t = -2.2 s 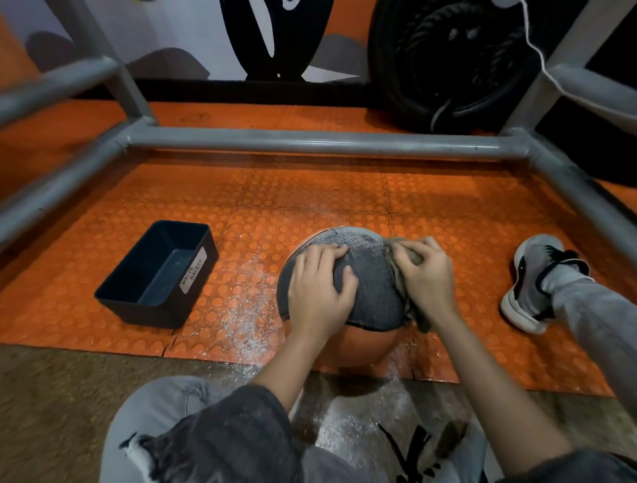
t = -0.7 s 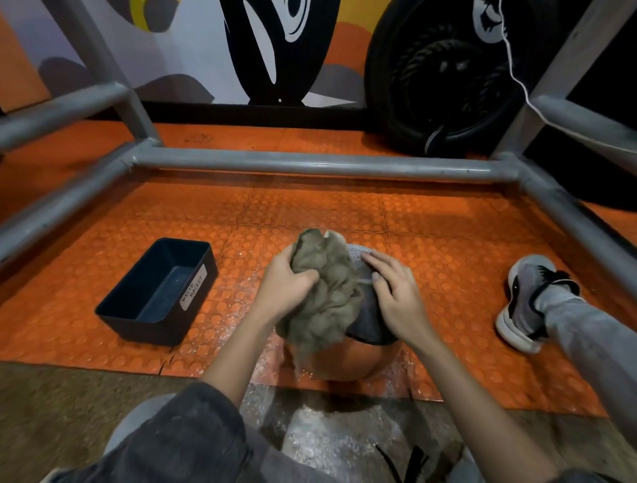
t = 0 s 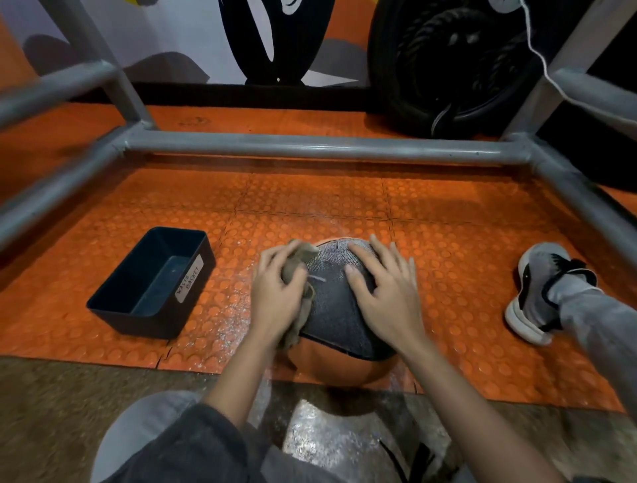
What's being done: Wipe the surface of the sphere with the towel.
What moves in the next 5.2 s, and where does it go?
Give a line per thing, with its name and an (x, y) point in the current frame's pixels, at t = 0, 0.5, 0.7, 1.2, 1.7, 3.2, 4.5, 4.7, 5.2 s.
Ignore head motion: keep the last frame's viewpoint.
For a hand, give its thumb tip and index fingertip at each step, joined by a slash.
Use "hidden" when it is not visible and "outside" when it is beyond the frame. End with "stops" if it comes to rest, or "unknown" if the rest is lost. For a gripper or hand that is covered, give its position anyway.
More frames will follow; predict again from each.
olive green towel: (300, 293) (298, 305) (306, 317) (304, 313) (303, 312) (299, 306) stops
left hand: (302, 256)/(306, 238) (301, 263)/(297, 246) (316, 270)/(322, 266) (312, 267)/(320, 265) (310, 268)/(310, 263) (306, 264)/(312, 260) (303, 261)/(310, 257) (296, 264)/(303, 261) (298, 259)/(306, 258)
right hand: (350, 267)/(347, 242) (356, 271)/(357, 246) (362, 271)/(360, 244) (367, 268)/(364, 244) (367, 269)/(363, 245) (362, 272)/(357, 250) stops

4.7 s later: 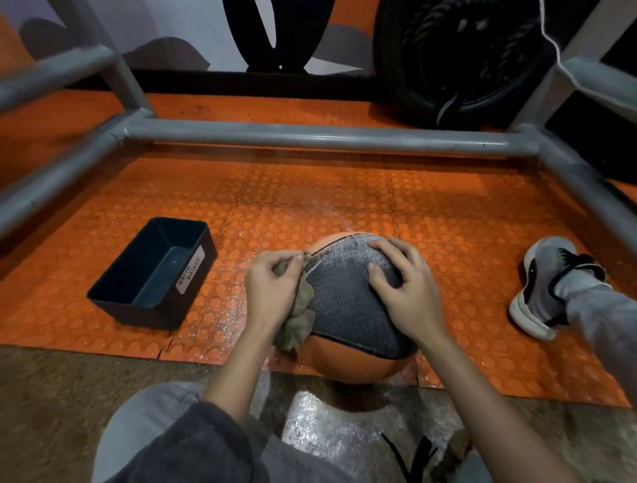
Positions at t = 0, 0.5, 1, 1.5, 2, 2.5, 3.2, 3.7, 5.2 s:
olive green towel: (296, 304) (298, 300) (304, 305) (307, 303) (308, 301) (306, 304) (317, 308) (321, 309) (325, 311)
left hand: (300, 256)/(307, 253) (301, 251)/(309, 250) (311, 255)/(320, 252) (317, 252)/(323, 251) (313, 249)/(321, 247) (318, 254)/(325, 252) (339, 261)/(346, 259) (342, 262)/(349, 260) (357, 266)/(364, 265)

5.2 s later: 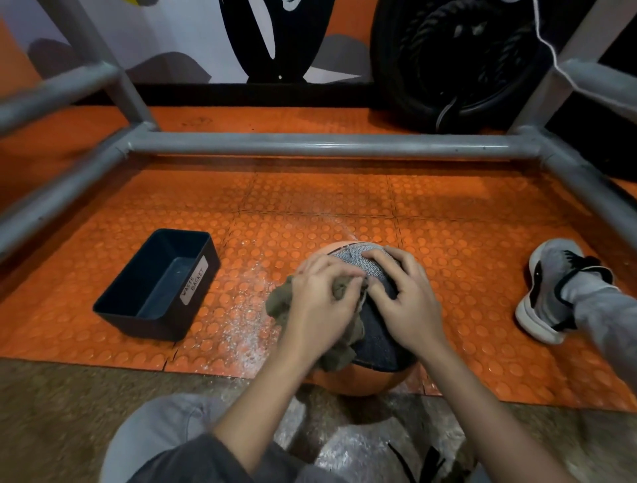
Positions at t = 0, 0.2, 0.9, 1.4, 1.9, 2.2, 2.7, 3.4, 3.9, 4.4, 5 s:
orange and black medicine ball: (356, 319) (354, 317) (355, 326) (361, 328) (360, 328) (357, 327) (361, 324) (361, 326) (371, 320) (369, 324) (368, 325)
olive green towel: (326, 321) (308, 303) (302, 298) (331, 337) (330, 336) (310, 313) (327, 329) (325, 304) (330, 315) (327, 319) (331, 307)
left hand: (358, 274)/(365, 273) (316, 256)/(325, 253) (313, 250)/(320, 250) (369, 288)/(371, 288) (363, 284)/(368, 285) (331, 259)/(338, 256) (367, 289)/(372, 286) (370, 263)/(372, 264) (371, 286)/(379, 287) (373, 298)/(380, 294) (376, 279)/(382, 278)
right hand: (371, 277)/(363, 252) (372, 275)/(364, 251) (379, 262)/(364, 256) (371, 266)/(357, 247) (364, 264)/(358, 245) (362, 267)/(354, 248) (369, 261)/(361, 245) (367, 257)/(353, 243) (377, 252)/(364, 240) (374, 253)/(358, 244) (371, 254)/(352, 244)

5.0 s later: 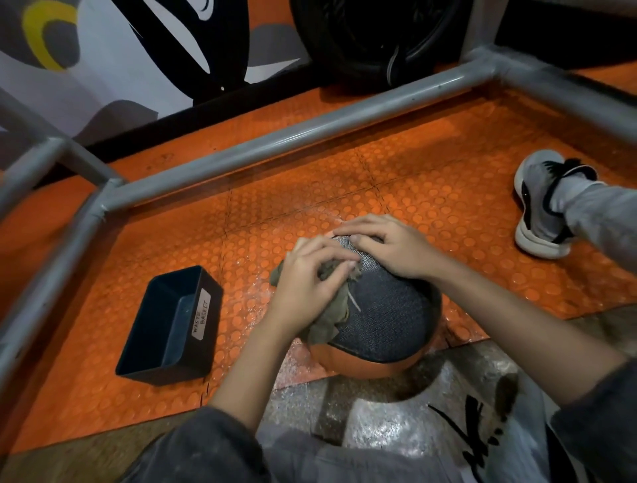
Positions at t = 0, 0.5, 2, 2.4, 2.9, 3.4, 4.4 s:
olive green towel: (322, 301) (316, 295) (320, 309) (328, 309) (323, 311) (320, 316) (321, 321)
left hand: (356, 259)/(363, 256) (347, 247)/(354, 244) (333, 253)/(340, 249) (341, 256)/(346, 251) (339, 256)/(342, 252) (333, 260)/(334, 255) (344, 270)/(348, 263)
right hand: (347, 236)/(328, 232) (345, 239)/(330, 234) (344, 245)/(328, 237) (345, 245)/(325, 239) (347, 243)/(330, 238) (341, 251)/(321, 244) (355, 233)/(348, 224)

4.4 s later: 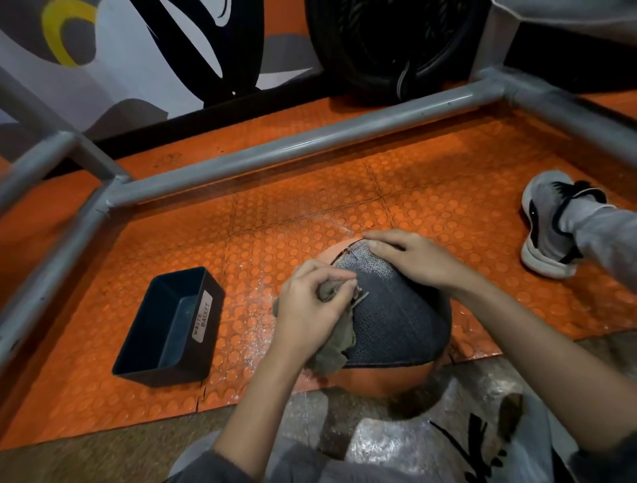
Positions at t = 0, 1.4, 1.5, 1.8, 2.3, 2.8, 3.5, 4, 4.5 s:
olive green towel: (329, 330) (312, 299) (322, 316) (313, 308) (323, 341) (319, 333) (312, 314) (314, 325) (307, 316)
left hand: (354, 279)/(360, 273) (342, 253)/(345, 246) (348, 276)/(351, 268) (338, 264)/(342, 256) (349, 292)/(355, 287) (349, 288)/(353, 281) (334, 267)/(337, 264) (323, 273)/(327, 269) (320, 257)/(326, 256)
right hand: (365, 243)/(358, 233) (358, 244)/(346, 241) (363, 242)/(350, 239) (361, 245)/(348, 242) (358, 246)/(345, 243) (362, 245)/(350, 241) (364, 242)/(352, 239) (371, 239)/(361, 235) (366, 240)/(359, 235)

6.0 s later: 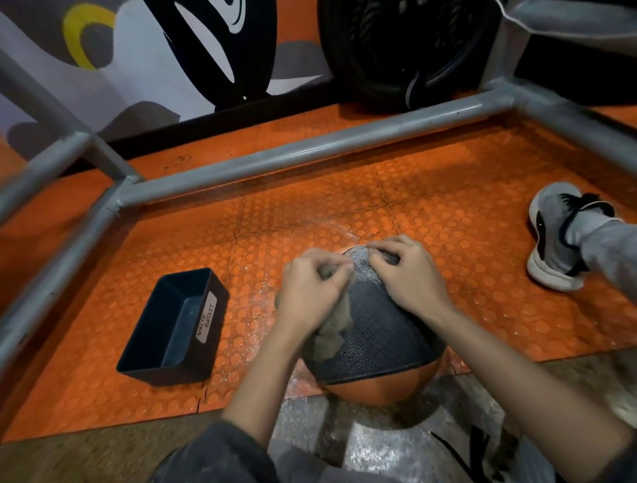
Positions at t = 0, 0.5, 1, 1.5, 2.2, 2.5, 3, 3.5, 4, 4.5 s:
olive green towel: (326, 319) (333, 324) (341, 331) (332, 327) (330, 340) (320, 328) (320, 330) (319, 313) (330, 326) (333, 328)
left hand: (351, 264)/(358, 264) (359, 273)/(365, 269) (376, 283)/(381, 279) (367, 280)/(372, 279) (356, 295)/(360, 288) (335, 279)/(339, 275) (332, 278)/(336, 274) (340, 260)/(342, 257) (354, 276)/(358, 272) (360, 281)/(364, 277)

